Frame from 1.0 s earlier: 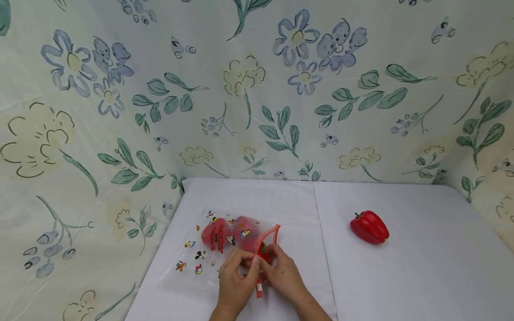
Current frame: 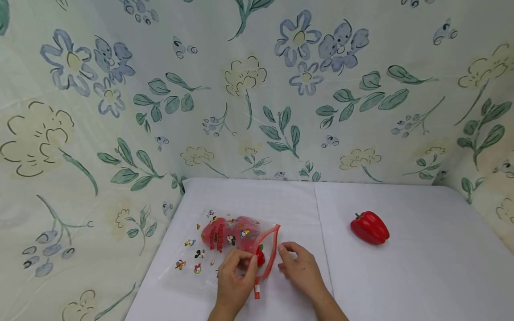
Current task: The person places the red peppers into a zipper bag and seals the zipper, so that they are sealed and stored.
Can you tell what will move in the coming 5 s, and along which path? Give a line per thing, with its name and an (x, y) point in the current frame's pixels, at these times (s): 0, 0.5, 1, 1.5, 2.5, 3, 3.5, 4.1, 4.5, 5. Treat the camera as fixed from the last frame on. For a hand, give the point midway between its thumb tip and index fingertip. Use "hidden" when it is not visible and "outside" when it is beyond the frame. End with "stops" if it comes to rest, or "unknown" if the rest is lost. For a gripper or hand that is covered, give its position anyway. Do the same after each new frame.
right hand: (282, 247) (331, 233) (389, 229) (401, 227) (388, 232) (384, 229) (383, 229) (384, 230) (381, 232) (379, 228)

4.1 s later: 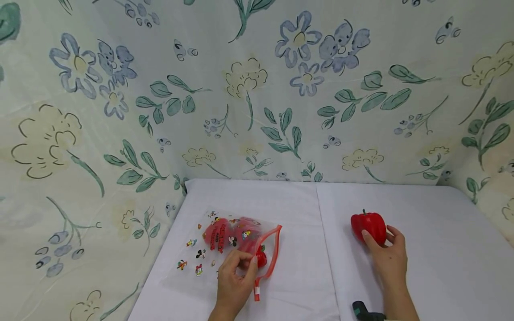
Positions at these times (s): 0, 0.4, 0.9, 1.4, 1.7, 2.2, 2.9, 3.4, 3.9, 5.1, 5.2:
large red bell pepper: (369, 229) (367, 230) (366, 230) (364, 230) (361, 230) (354, 233) (348, 237) (333, 238) (323, 242) (294, 249) (292, 250)
right hand: (386, 231) (384, 232) (382, 229) (377, 230) (375, 231) (368, 235) (358, 237) (343, 239) (332, 242) (301, 250) (298, 251)

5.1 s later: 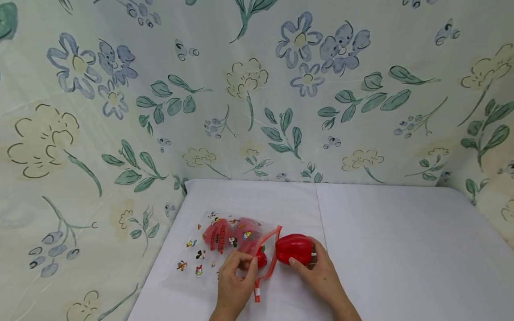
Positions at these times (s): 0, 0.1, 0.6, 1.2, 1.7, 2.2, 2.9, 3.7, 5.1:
large red bell pepper: (295, 250) (292, 250) (281, 252) (278, 249) (272, 250) (264, 247) (255, 244) (250, 244) (256, 242)
right hand: (302, 250) (299, 251) (288, 252) (292, 250) (281, 252) (274, 251) (269, 249) (264, 253) (276, 247)

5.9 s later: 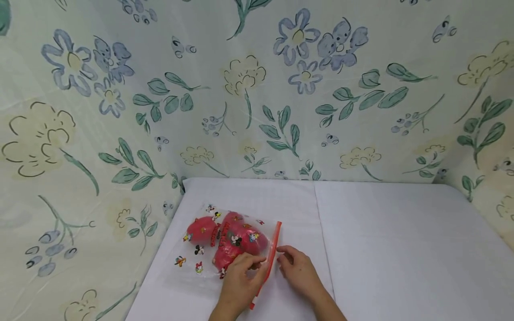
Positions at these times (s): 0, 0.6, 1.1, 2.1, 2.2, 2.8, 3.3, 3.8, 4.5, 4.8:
clear cartoon-printed zipper bag with red seal: (219, 248) (219, 250) (218, 251) (219, 246) (219, 246) (220, 247) (220, 246) (222, 252) (228, 253) (230, 254)
left hand: (272, 264) (264, 264) (259, 307) (263, 296) (265, 296) (266, 296) (266, 288) (268, 297) (271, 294) (277, 297)
right hand: (280, 255) (263, 295) (263, 299) (272, 281) (272, 283) (274, 278) (271, 277) (280, 269) (285, 244) (281, 241)

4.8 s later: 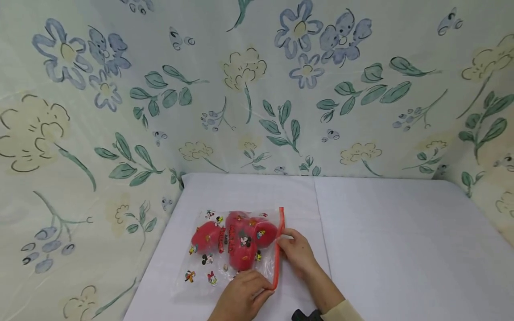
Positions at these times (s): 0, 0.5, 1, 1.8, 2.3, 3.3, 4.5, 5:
clear cartoon-printed zipper bag with red seal: (230, 251) (230, 251) (230, 250) (232, 252) (233, 253) (238, 248) (242, 250) (241, 252)
left hand: (277, 294) (275, 291) (275, 287) (286, 274) (289, 272) (284, 271) (299, 283) (295, 285)
right hand: (281, 237) (283, 237) (284, 233) (284, 244) (286, 245) (288, 228) (285, 227) (283, 229)

